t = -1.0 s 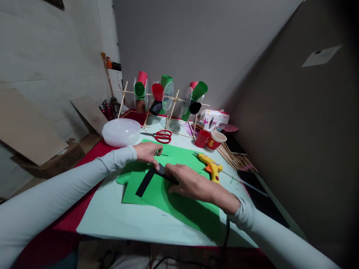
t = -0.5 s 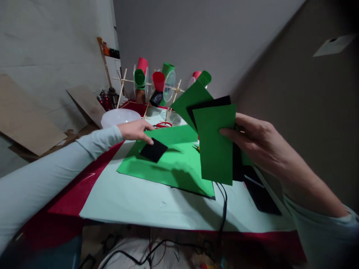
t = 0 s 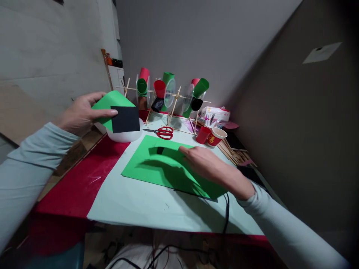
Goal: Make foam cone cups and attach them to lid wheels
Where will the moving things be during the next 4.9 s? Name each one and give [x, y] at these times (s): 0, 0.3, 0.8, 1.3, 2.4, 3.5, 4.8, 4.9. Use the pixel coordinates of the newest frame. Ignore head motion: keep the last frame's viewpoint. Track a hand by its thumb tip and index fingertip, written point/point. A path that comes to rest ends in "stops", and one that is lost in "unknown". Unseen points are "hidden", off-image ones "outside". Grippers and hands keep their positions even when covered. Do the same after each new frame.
stack of green and black foam strips: [175, 155] [175, 150] [159, 176] [110, 267] [168, 153] [165, 163] [154, 150] [153, 149]
green foam piece with black square: [119, 114] [135, 128] [132, 124] [136, 120] [144, 120] [139, 107] [141, 120] [140, 118]
left hand: [121, 112]/[118, 101] [134, 128]/[133, 117] [134, 123]/[133, 114] [139, 120]/[136, 108] [149, 120]/[145, 109] [141, 107]/[136, 93] [142, 118]/[140, 106] [142, 117]/[139, 105]
right hand: [189, 155]/[185, 156] [184, 149]/[179, 151] [176, 176]/[170, 178] [135, 257]/[130, 259] [176, 163]/[174, 166] [173, 163]/[168, 159] [160, 150]/[162, 146] [161, 147]/[162, 144]

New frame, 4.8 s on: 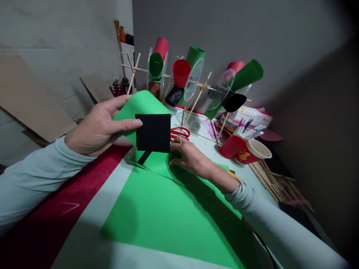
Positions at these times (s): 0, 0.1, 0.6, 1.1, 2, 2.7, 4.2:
stack of green and black foam strips: [162, 162] [161, 160] [163, 164] [162, 166] [219, 146] outside [181, 179]
green foam piece with black square: [147, 123] [146, 120] [139, 122] [139, 126] [127, 118] [122, 117] [164, 202]
left hand: [148, 122]/[148, 99] [147, 121]/[146, 97] [142, 124]/[138, 92] [138, 128]/[135, 102] [124, 122]/[120, 100] [120, 120]/[115, 98] [171, 177]/[171, 173]
right hand: [170, 163]/[173, 158] [171, 159]/[173, 155] [169, 162]/[168, 156] [167, 167]/[168, 158] [207, 143]/[206, 132] unknown

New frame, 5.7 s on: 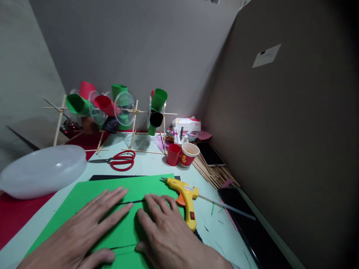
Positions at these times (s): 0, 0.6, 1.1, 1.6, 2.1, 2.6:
left hand: [110, 256]/[128, 213] [117, 254]/[132, 215] [124, 258]/[143, 212] [119, 261]/[139, 220] outside/[137, 243] outside/[134, 245]
right hand: [132, 246]/[139, 215] [135, 255]/[139, 208] [148, 213]/[141, 208] [148, 218]/[140, 209] [171, 218]/[167, 200] [192, 223]/[182, 205]

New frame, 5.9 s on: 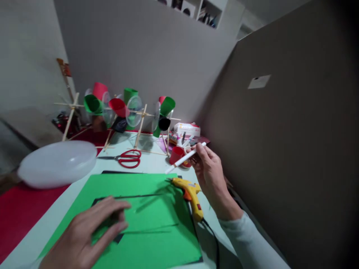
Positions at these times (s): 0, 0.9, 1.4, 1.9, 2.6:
white pen: [188, 156] [150, 197] [149, 201] [173, 184] [170, 181]
white pen cap: [169, 170] [126, 218] [126, 223] [122, 219] hidden
right hand: [198, 141]/[192, 147] [155, 184]/[151, 193] [165, 176]/[155, 191] [188, 164]/[180, 172] [174, 174]/[177, 174]

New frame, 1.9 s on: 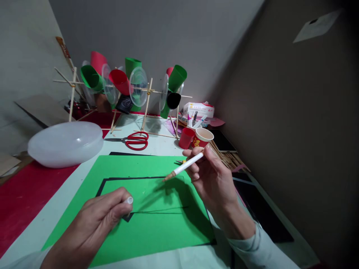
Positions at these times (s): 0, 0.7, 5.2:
white pen: [185, 166] [181, 164] [125, 203]
white pen cap: [129, 201] hidden [136, 211]
left hand: [132, 203]/[124, 222] outside unknown
right hand: [204, 143]/[194, 153] [186, 156]/[189, 156] [118, 198]/[117, 201]

